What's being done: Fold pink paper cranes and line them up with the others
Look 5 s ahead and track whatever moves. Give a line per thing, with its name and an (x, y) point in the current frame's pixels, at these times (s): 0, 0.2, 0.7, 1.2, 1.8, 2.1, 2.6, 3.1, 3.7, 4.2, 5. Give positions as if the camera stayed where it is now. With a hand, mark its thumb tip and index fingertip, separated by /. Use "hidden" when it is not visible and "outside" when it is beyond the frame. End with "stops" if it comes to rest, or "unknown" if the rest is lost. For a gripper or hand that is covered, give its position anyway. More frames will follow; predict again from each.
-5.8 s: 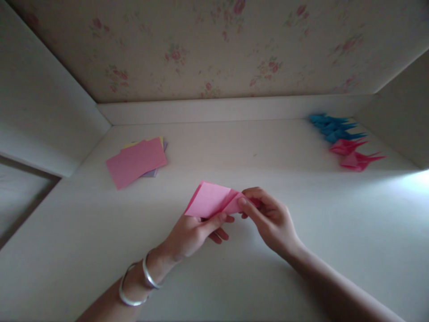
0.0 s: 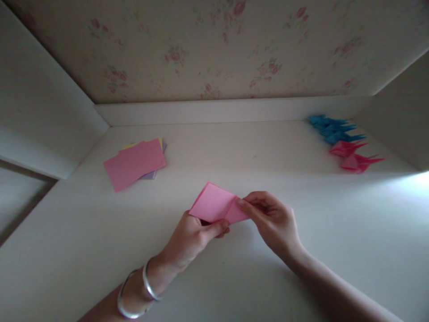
folded pink paper: (219, 205) (218, 206) (214, 204) (215, 202) (217, 206) (214, 203) (215, 204) (215, 206) (212, 201) (221, 191) (226, 202)
left hand: (232, 221)/(229, 219) (234, 221)/(233, 223) (229, 217)/(227, 217) (225, 212)/(230, 220) (229, 219)/(231, 217) (227, 216)/(228, 221) (228, 217)/(230, 216) (228, 218)/(229, 215) (223, 214)/(227, 221) (215, 216)/(205, 215) (205, 210)/(217, 197)
right hand: (240, 201)/(243, 204) (239, 202)/(243, 205) (237, 204)/(243, 194) (239, 200)/(242, 192) (240, 200)/(244, 190) (227, 214)/(227, 218) (235, 204)/(234, 223) (249, 192)/(244, 206) (261, 186)/(249, 186) (251, 194)/(248, 193) (242, 212)/(239, 202)

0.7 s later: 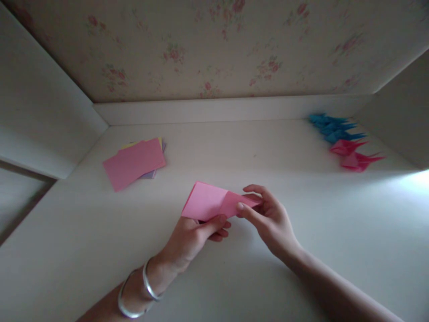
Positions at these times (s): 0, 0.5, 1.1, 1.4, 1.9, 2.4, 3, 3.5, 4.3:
folded pink paper: (214, 203) (216, 201) (218, 205) (214, 202) (215, 203) (215, 205) (213, 200) (221, 191) (227, 201)
left hand: (230, 216)/(228, 216) (226, 212)/(230, 219) (229, 218)/(231, 216) (227, 215)/(229, 221) (229, 216)/(231, 216) (229, 217)/(229, 214) (224, 213)/(228, 221) (215, 215)/(205, 214) (205, 210)/(217, 196)
right hand: (238, 204)/(243, 193) (240, 200)/(243, 192) (240, 199)/(245, 190) (228, 214)/(227, 217) (236, 204)/(234, 222) (250, 192)/(244, 205) (262, 185)/(249, 186) (251, 193)/(249, 192) (243, 212)/(239, 201)

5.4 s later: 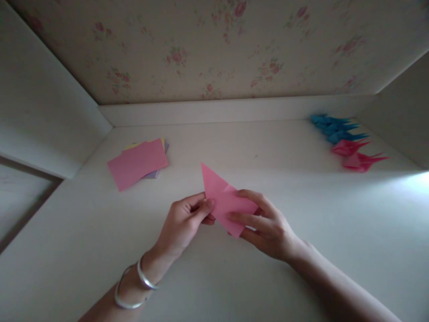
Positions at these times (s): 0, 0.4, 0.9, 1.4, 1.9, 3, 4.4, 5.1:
folded pink paper: (227, 202) (223, 199) (223, 196) (226, 188) (228, 189) (232, 197) (230, 201) (227, 198)
left hand: (216, 202)/(219, 207) (221, 206)/(219, 219) (215, 204)/(208, 186) (217, 208)/(223, 199) (218, 210)/(224, 208) (224, 207)/(222, 206) (226, 212)/(226, 221) (224, 209)/(226, 215)
right hand: (239, 223)/(232, 218) (238, 215)/(236, 216) (236, 207)/(235, 211) (241, 205)/(236, 205) (245, 202)/(240, 206) (243, 201)/(244, 194) (240, 202)/(237, 194) (237, 201)/(232, 199)

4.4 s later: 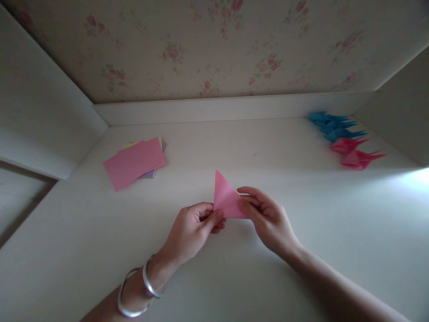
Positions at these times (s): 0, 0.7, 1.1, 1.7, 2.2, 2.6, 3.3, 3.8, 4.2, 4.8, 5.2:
folded pink paper: (229, 200) (226, 197) (226, 196) (227, 196) (226, 198) (233, 202) (236, 206) (229, 200) (227, 200) (243, 216) (240, 219)
left hand: (225, 212)/(225, 221) (223, 209)/(225, 215) (224, 210)/(225, 215) (226, 211)/(229, 215) (224, 211)/(228, 223) (226, 213)/(231, 223) (231, 218)/(230, 233) (227, 213)/(225, 230) (223, 208)/(221, 225) (231, 214)/(230, 230) (230, 210)/(228, 215)
right hand: (239, 201)/(236, 193) (236, 201)/(231, 199) (236, 200)/(230, 196) (236, 197)/(230, 195) (237, 198)/(231, 198) (225, 222)/(220, 228) (234, 212)/(235, 232) (252, 198)/(248, 233) (279, 186)/(252, 208) (250, 202)/(233, 215) (248, 206)/(233, 219)

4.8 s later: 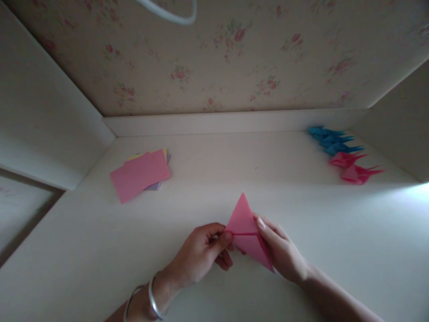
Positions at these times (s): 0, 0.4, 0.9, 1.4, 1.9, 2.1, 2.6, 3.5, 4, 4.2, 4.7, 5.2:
folded pink paper: (247, 233) (244, 237) (244, 238) (244, 232) (242, 223) (240, 226) (236, 235) (244, 236) (242, 245) (243, 246) (243, 250) (238, 236)
left hand: (235, 231)/(234, 247) (234, 227)/(231, 231) (230, 223)/(236, 228) (228, 222)/(231, 232) (226, 220)/(231, 226) (225, 220)/(231, 221) (226, 221)/(235, 224) (228, 225)/(231, 223) (225, 221)/(232, 222) (225, 220)/(232, 224) (227, 224)/(231, 229) (226, 219)/(229, 227)
right hand: (254, 219)/(237, 231) (251, 224)/(237, 236) (253, 223)/(235, 231) (254, 224)/(240, 222) (254, 223)/(253, 229) (249, 229)/(243, 236) (248, 236)/(238, 236) (245, 240)/(233, 218) (239, 246)/(232, 236) (238, 247)/(233, 246) (240, 252)/(237, 253) (244, 231)/(239, 241)

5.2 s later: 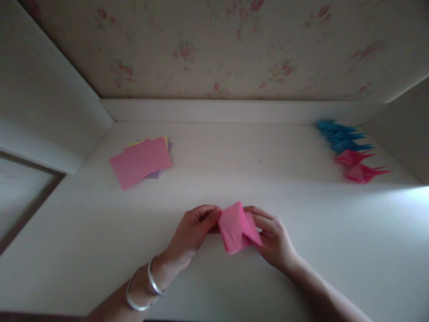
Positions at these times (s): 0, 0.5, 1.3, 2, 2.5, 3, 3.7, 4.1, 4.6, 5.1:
folded pink paper: (237, 228) (244, 236) (237, 231) (230, 231) (231, 228) (231, 231) (239, 242) (242, 242) (235, 232) (233, 224)
left hand: (226, 212)/(229, 219) (231, 217)/(239, 224) (225, 213)/(228, 217) (221, 213)/(223, 215) (227, 218)/(232, 223) (228, 218)/(226, 231) (232, 227)/(238, 233) (233, 225)/(237, 233) (224, 218)/(226, 230) (220, 214)/(226, 214)
right hand: (243, 223)/(238, 232) (237, 237)/(232, 215) (253, 213)/(237, 221) (239, 216)/(236, 205) (238, 213)/(235, 214) (237, 211)/(234, 220) (236, 216)/(233, 227) (240, 215)/(241, 231) (237, 216)/(243, 236) (240, 214)/(236, 230)

